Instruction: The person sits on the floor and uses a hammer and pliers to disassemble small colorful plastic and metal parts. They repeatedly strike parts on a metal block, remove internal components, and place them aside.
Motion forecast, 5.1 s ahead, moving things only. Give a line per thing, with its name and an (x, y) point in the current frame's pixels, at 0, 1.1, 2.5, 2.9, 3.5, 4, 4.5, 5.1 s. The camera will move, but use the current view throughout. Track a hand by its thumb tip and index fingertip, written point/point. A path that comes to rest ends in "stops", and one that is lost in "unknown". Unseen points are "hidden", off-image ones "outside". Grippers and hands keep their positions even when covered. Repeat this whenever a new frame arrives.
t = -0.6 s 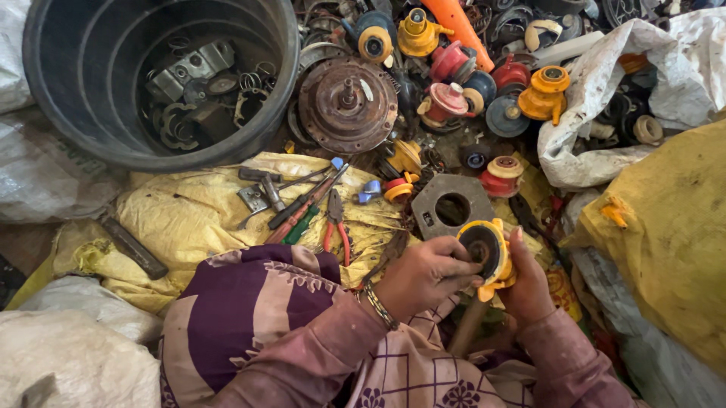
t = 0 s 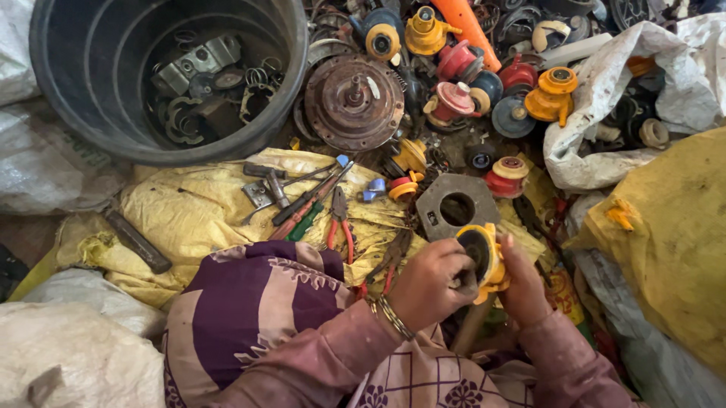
yellow gas regulator body: (484, 261) (495, 259) (488, 254) (483, 259) (555, 230) (492, 229) (493, 218) (488, 223)
small round metal disc: (472, 256) (484, 252) (475, 249) (469, 254) (477, 251) (384, 223) (121, 7) (159, 40)
left hand: (473, 281)/(469, 266) (483, 291)/(485, 275) (468, 268)/(462, 258) (467, 273)/(456, 259) (472, 271)/(459, 273) (381, 223)/(384, 225) (151, 45)/(128, 37) (162, 54)/(140, 46)
right hand: (512, 240)/(478, 239) (528, 242)/(496, 235) (516, 233)/(492, 228) (508, 236)/(484, 233) (581, 218)/(549, 216) (523, 216)/(496, 221) (522, 207)/(495, 210) (519, 211)/(492, 214)

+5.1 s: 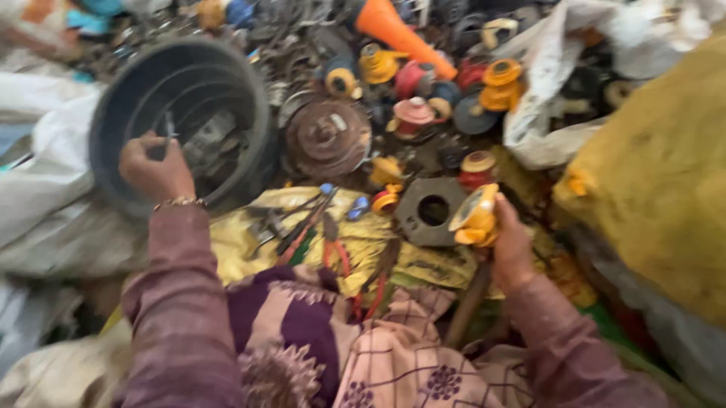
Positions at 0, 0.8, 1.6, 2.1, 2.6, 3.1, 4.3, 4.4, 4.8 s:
yellow gas regulator body: (476, 216) (468, 223) (469, 228) (469, 227) (468, 243) (491, 223) (475, 234) (468, 237) (480, 232)
long rusty pliers with red handles: (379, 281) (379, 281) (379, 281) (379, 281) (386, 282) (391, 282) (391, 274) (403, 276) (424, 258)
left hand: (173, 136)/(156, 135) (390, 163)/(387, 161) (331, 248)/(322, 242) (307, 217)/(301, 218) (414, 265)/(401, 266) (378, 288)/(371, 279) (382, 296)/(406, 275) (393, 307)/(412, 284) (420, 277)/(405, 254)
right hand: (503, 199)/(478, 207) (492, 206)/(469, 218) (488, 208)/(471, 224) (489, 207)/(469, 221) (499, 216)/(464, 223) (523, 203)/(492, 201) (491, 218)/(487, 229) (483, 220)/(483, 230) (499, 209)/(497, 228)

